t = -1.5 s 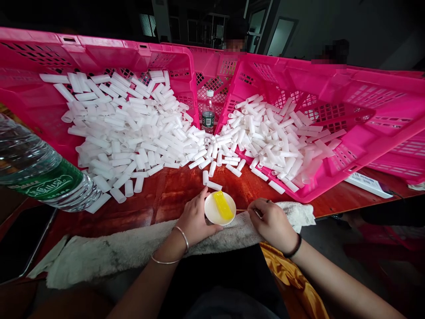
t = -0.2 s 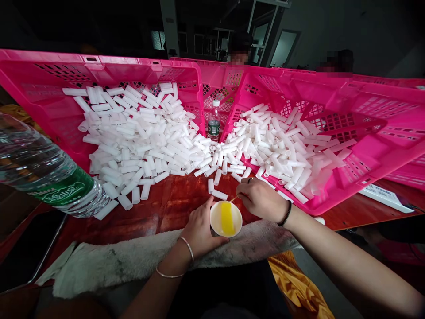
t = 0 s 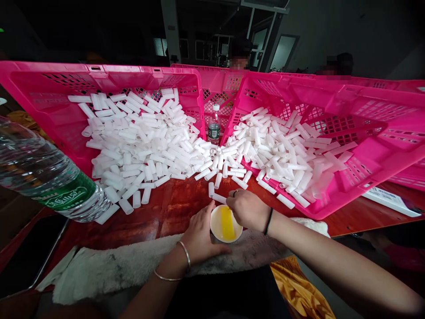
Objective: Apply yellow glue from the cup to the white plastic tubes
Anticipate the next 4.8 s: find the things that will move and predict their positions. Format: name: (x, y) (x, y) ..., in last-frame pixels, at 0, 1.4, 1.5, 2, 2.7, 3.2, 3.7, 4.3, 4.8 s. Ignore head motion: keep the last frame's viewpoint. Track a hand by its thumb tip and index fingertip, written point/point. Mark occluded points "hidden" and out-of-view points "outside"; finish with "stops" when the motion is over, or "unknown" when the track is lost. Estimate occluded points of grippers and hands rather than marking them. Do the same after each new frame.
translucent white plastic tube: hidden (196, 221) (199, 222) (207, 219) (212, 223) (213, 223) (213, 223) (213, 223) (207, 211)
white plastic tube: hidden (233, 210) (233, 211) (233, 212) (233, 211) (233, 212) (236, 212) (237, 212) (250, 211)
left hand: (226, 248)/(214, 201) (195, 223)/(200, 219) (198, 225)/(203, 219) (213, 229)/(211, 220) (223, 245)/(217, 223) (223, 246)/(217, 223) (223, 245)/(217, 223) (223, 244)/(217, 222) (211, 217)/(212, 211)
right hand: (236, 207)/(233, 211) (241, 215)/(232, 206) (242, 216)/(232, 210) (241, 215)/(235, 209) (240, 214)/(235, 207) (241, 217)/(235, 212) (243, 217)/(237, 213) (245, 216)/(240, 214) (255, 219)/(253, 211)

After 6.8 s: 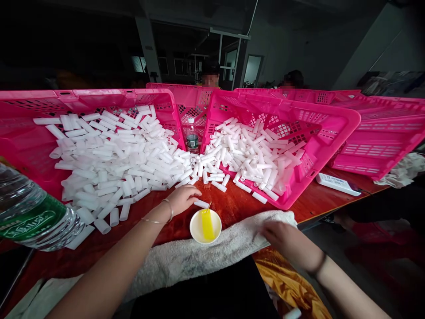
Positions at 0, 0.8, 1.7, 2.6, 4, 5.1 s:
translucent white plastic tube: (201, 204) (189, 224) (194, 228) (193, 220) hidden hidden
white plastic tube: hidden (213, 212) (213, 218) (221, 213) (280, 291) hidden
left hand: (196, 198)/(200, 197) (202, 243)/(193, 218) (207, 250)/(198, 216) (194, 225)/(196, 219) (179, 206)/(179, 202) (171, 225)/(179, 217)
right hand: (259, 231)/(264, 240) (220, 216)/(212, 206) (217, 219)/(212, 216) (227, 218)/(224, 211) (286, 247)/(289, 252) (219, 222)/(211, 218)

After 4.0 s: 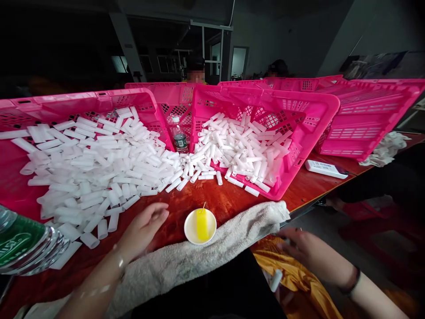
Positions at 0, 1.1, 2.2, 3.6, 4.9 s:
translucent white plastic tube: hidden (170, 226) (189, 227) (186, 227) hidden
left hand: (168, 210)/(170, 206) (164, 230)/(172, 221) (202, 248)/(193, 214) (198, 242)/(188, 222) (122, 214)/(120, 207)
right hand: (279, 238)/(282, 242) (212, 221)/(203, 218) (213, 220)/(209, 222) (216, 224)/(210, 224) unknown

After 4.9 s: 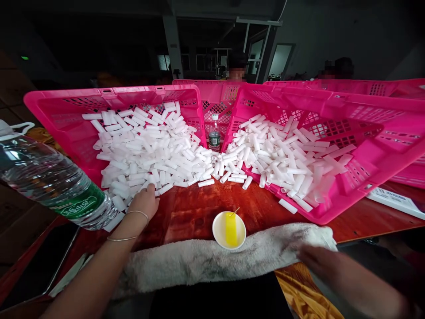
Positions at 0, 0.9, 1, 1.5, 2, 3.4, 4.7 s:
translucent white plastic tube: hidden (196, 219) (200, 218) (218, 226) (219, 226) (229, 240) hidden
white plastic tube: hidden (242, 222) (237, 223) (237, 227) (237, 228) (249, 240) hidden
left hand: (159, 197)/(157, 191) (188, 224)/(194, 219) (200, 223)/(201, 218) (231, 254)/(222, 217) (230, 254)/(221, 218) (230, 245)/(230, 238) (190, 228)/(196, 219)

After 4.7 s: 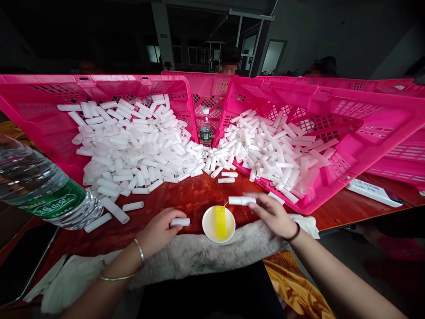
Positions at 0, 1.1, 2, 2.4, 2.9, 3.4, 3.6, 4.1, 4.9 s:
translucent white plastic tube: (180, 222) (206, 223) (206, 223) (213, 224) (228, 258) outside outside hidden hidden
white plastic tube: (242, 201) (225, 224) (226, 224) (233, 223) (242, 245) (305, 307) (314, 314) hidden hidden
translucent white plastic tube: (133, 206) (133, 206) (133, 206) (133, 206) (133, 206) (133, 206) (136, 206) (185, 216) (194, 214)
white plastic tube: (226, 180) (226, 180) (226, 180) (226, 180) (226, 180) (226, 180) (226, 180) (245, 204) (227, 217)
left hand: (178, 223)/(185, 214) (219, 246)/(213, 218) (217, 245)/(212, 218) (209, 228)/(213, 220) (239, 254)/(240, 270) (203, 251)/(205, 233) (143, 204)/(143, 199) (188, 218)/(187, 213) (193, 220)/(196, 214)
right hand: (247, 202)/(241, 193) (233, 226)/(229, 219) (237, 231)/(230, 225) (237, 227)/(235, 220) (241, 227)/(252, 244) (293, 275)/(308, 303) (310, 289)/(308, 282) (245, 210)/(239, 201) (231, 217)/(227, 212)

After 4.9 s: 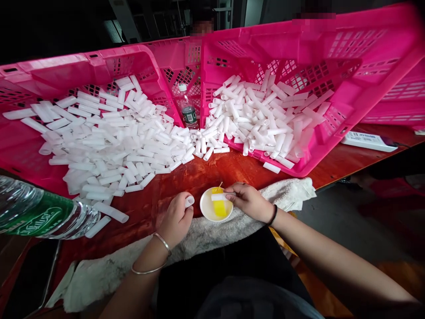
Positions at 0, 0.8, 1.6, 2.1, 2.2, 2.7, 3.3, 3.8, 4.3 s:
translucent white plastic tube: (189, 201) (202, 206) (207, 208) hidden hidden hidden hidden hidden hidden
white plastic tube: (222, 197) (225, 203) (228, 203) (253, 264) (261, 275) hidden hidden hidden hidden
translucent white plastic tube: (118, 214) (118, 214) (118, 214) (118, 214) (118, 214) (126, 217) (180, 209) (204, 205) (204, 205)
white plastic tube: hidden hidden hidden hidden hidden hidden (228, 195) (222, 208) (221, 207)
left hand: (189, 206)/(192, 200) (217, 223)/(206, 203) (206, 213)/(207, 203) (256, 277)/(251, 267) (274, 298)/(267, 284) (120, 217)/(130, 211) (185, 212)/(185, 209) (218, 225)/(208, 194) (219, 226)/(208, 195)
right hand: (227, 196)/(223, 192) (231, 205)/(228, 204) (232, 207)/(226, 203) (248, 237)/(261, 259) (258, 253)/(268, 276) (256, 183)/(257, 191) (237, 193)/(226, 186) (232, 206)/(226, 205) (232, 210)/(226, 210)

